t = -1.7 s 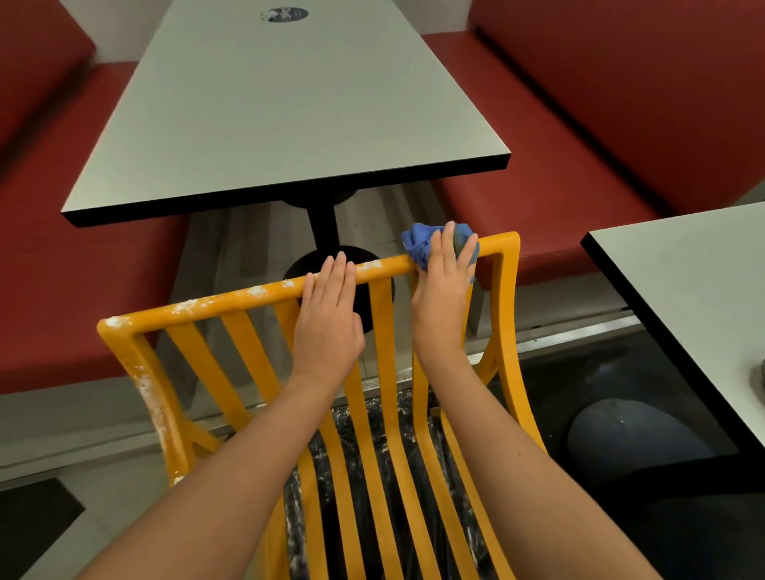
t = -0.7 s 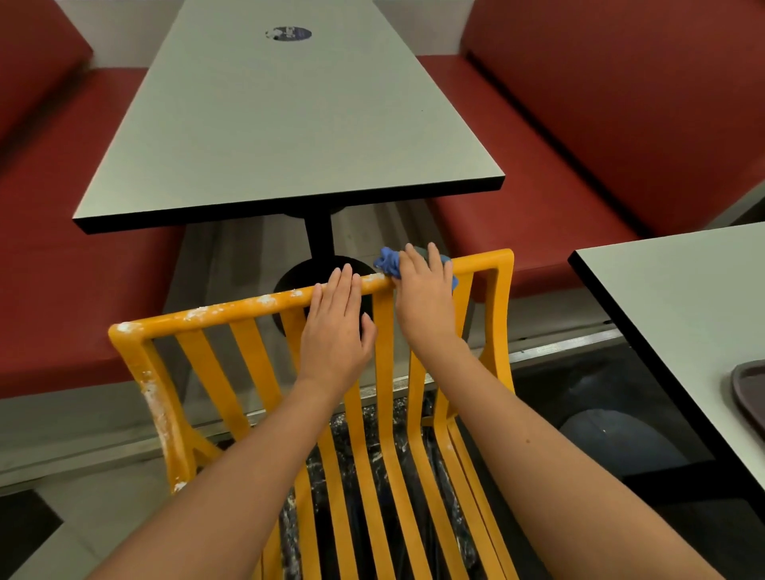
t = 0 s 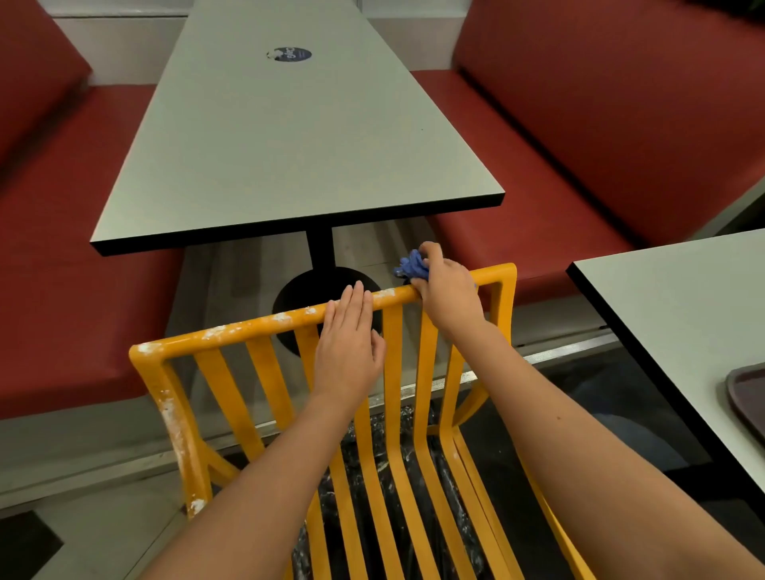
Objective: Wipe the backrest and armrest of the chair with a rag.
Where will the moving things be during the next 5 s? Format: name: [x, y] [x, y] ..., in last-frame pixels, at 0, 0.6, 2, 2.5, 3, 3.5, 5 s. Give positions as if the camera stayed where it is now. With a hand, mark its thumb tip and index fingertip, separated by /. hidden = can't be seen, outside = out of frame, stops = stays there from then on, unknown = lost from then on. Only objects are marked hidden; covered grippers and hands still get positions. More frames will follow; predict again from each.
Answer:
blue rag: [416, 267] [422, 279] [428, 270] [452, 273] [465, 269] [468, 270] [446, 275]
right hand: [414, 275]/[422, 253] [441, 297]/[418, 260] [442, 278]/[432, 267] [453, 300]/[436, 257] [470, 298]/[458, 254] [470, 291]/[463, 253] [444, 295]/[432, 261]

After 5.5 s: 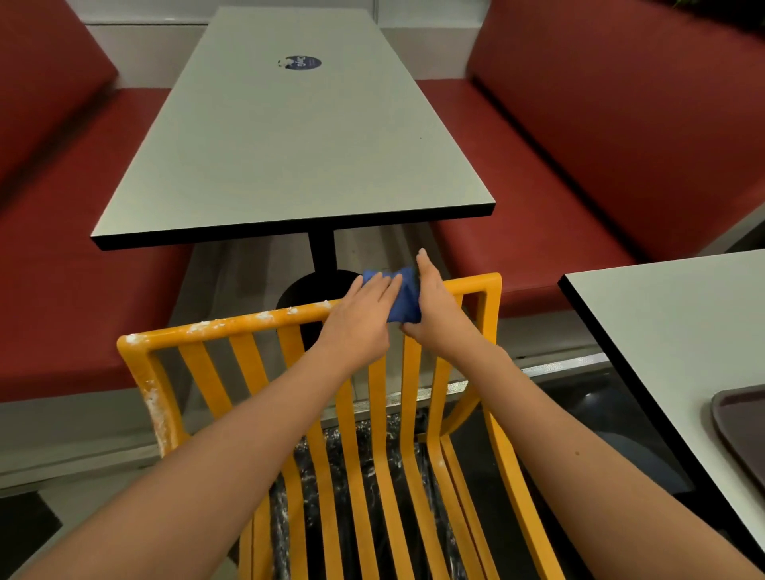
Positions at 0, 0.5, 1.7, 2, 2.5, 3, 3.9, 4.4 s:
blue rag: [398, 294] [394, 293] [353, 302] [363, 307] [357, 306] [356, 302] [367, 295] [335, 316]
left hand: [385, 311]/[399, 261] [383, 323]/[394, 287] [336, 318]/[352, 295] [343, 326]/[367, 298] [337, 324]/[362, 297] [341, 320]/[353, 290] [359, 308]/[365, 282] [301, 341]/[352, 312]
right hand: [401, 323]/[420, 253] [442, 324]/[433, 274] [408, 313]/[424, 268] [413, 321]/[414, 269] [408, 326]/[414, 270] [402, 320]/[405, 269] [403, 329]/[404, 269] [405, 330]/[404, 269]

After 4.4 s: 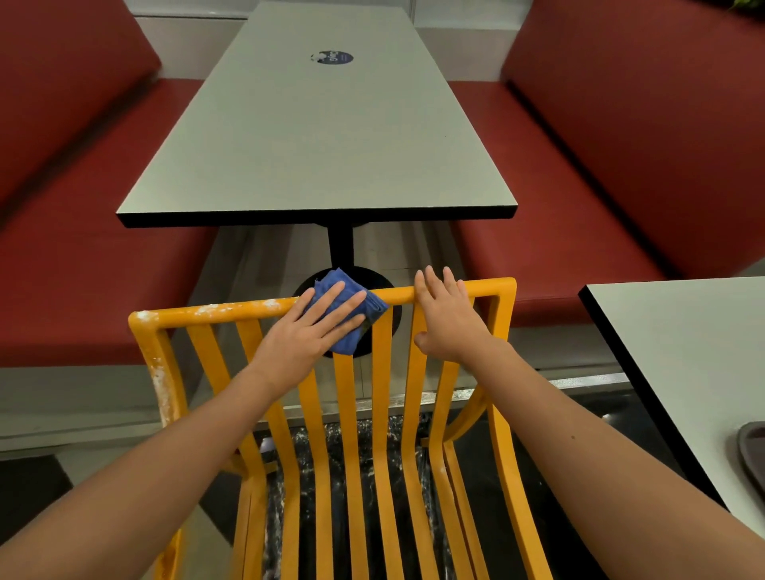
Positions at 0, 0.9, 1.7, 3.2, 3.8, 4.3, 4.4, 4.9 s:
blue rag: [344, 309] [351, 300] [349, 298] [312, 298] [302, 307] [292, 312] [268, 315] [297, 309]
left hand: [309, 331]/[361, 306] [326, 320]/[354, 291] [339, 313]/[355, 284] [302, 326]/[319, 284] [277, 337]/[305, 297] [262, 335]/[299, 301] [240, 335]/[278, 303] [268, 331]/[305, 299]
right hand: [414, 329]/[417, 266] [406, 324]/[415, 266] [393, 325]/[392, 270] [379, 299]/[367, 275] [385, 300]/[369, 268] [358, 310]/[354, 270] stops

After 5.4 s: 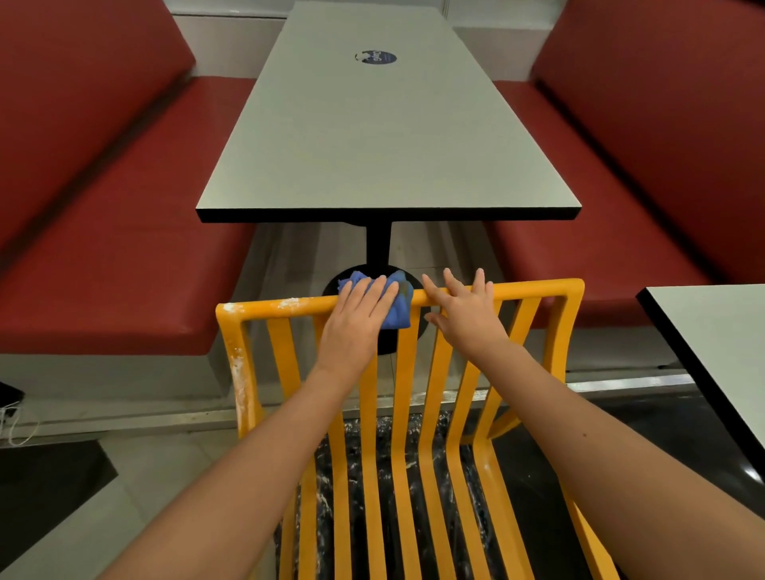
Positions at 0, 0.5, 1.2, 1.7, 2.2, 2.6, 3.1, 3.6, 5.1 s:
blue rag: [380, 297] [389, 290] [389, 294] [344, 299] [334, 300] [327, 301] [326, 300] [309, 301] [286, 304]
left hand: [365, 324]/[388, 286] [380, 304]/[383, 281] [379, 317]/[391, 280] [335, 331]/[351, 288] [326, 327]/[342, 284] [321, 324]/[331, 290] [316, 323]/[323, 287] [304, 317]/[309, 289] [276, 322]/[289, 290]
right hand: [426, 308]/[425, 268] [425, 310]/[424, 269] [423, 315]/[424, 270] [394, 316]/[398, 277] [406, 315]/[405, 276] [397, 312]/[399, 278] stops

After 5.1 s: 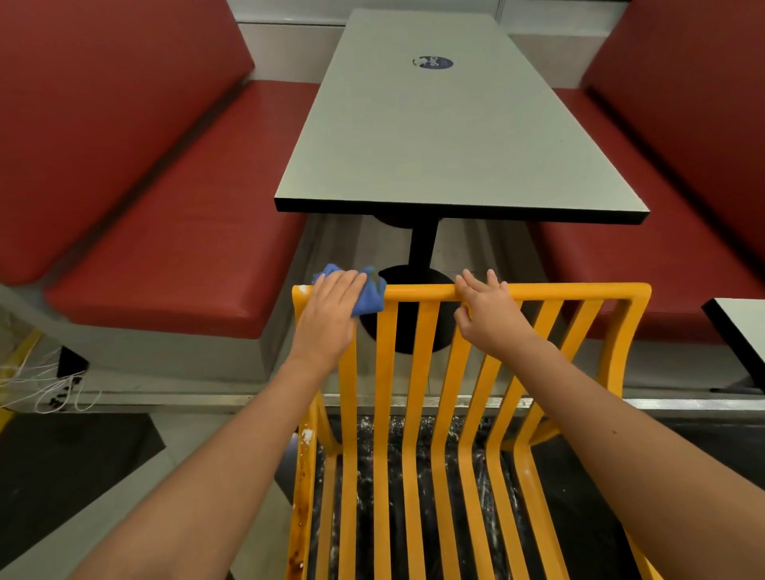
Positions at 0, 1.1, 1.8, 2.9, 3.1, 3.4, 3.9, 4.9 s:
blue rag: [355, 289] [321, 287] [353, 287] [332, 286] [329, 289] [323, 290] [303, 303] [302, 300]
left hand: [346, 306]/[357, 277] [314, 303]/[321, 278] [350, 307]/[360, 272] [347, 316]/[338, 269] [337, 313]/[329, 274] [337, 312]/[315, 271] [319, 407]/[280, 384] [314, 500]/[271, 488]
right hand: [457, 305]/[457, 272] [455, 307]/[456, 272] [430, 306]/[427, 270] [395, 309]/[380, 269] [391, 305]/[375, 268] [342, 280]/[347, 252] [334, 302]/[316, 299] [335, 319]/[290, 310]

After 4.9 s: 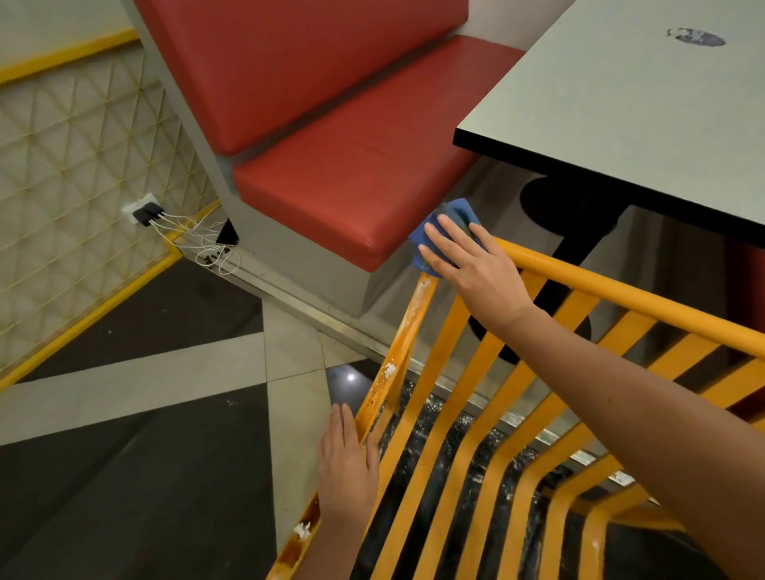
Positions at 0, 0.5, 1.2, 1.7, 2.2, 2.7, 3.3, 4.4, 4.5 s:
blue rag: [445, 236] [434, 254] [421, 278] [427, 268] [421, 283] [428, 274] [410, 314] [397, 344] [392, 355]
left hand: [372, 428]/[341, 397] [361, 436]/[340, 401] [364, 441]/[343, 405] [365, 441]/[344, 407] [363, 440]/[343, 407] [362, 444]/[342, 406] [362, 440]/[342, 408] [347, 453]/[319, 419] [346, 451]/[317, 420]
right hand: [467, 270]/[429, 240] [456, 284]/[426, 259] [450, 305]/[417, 277] [454, 294]/[425, 262] [448, 313]/[417, 278] [453, 308]/[426, 270] [433, 351]/[406, 310] [418, 371]/[389, 330] [410, 385]/[382, 342]

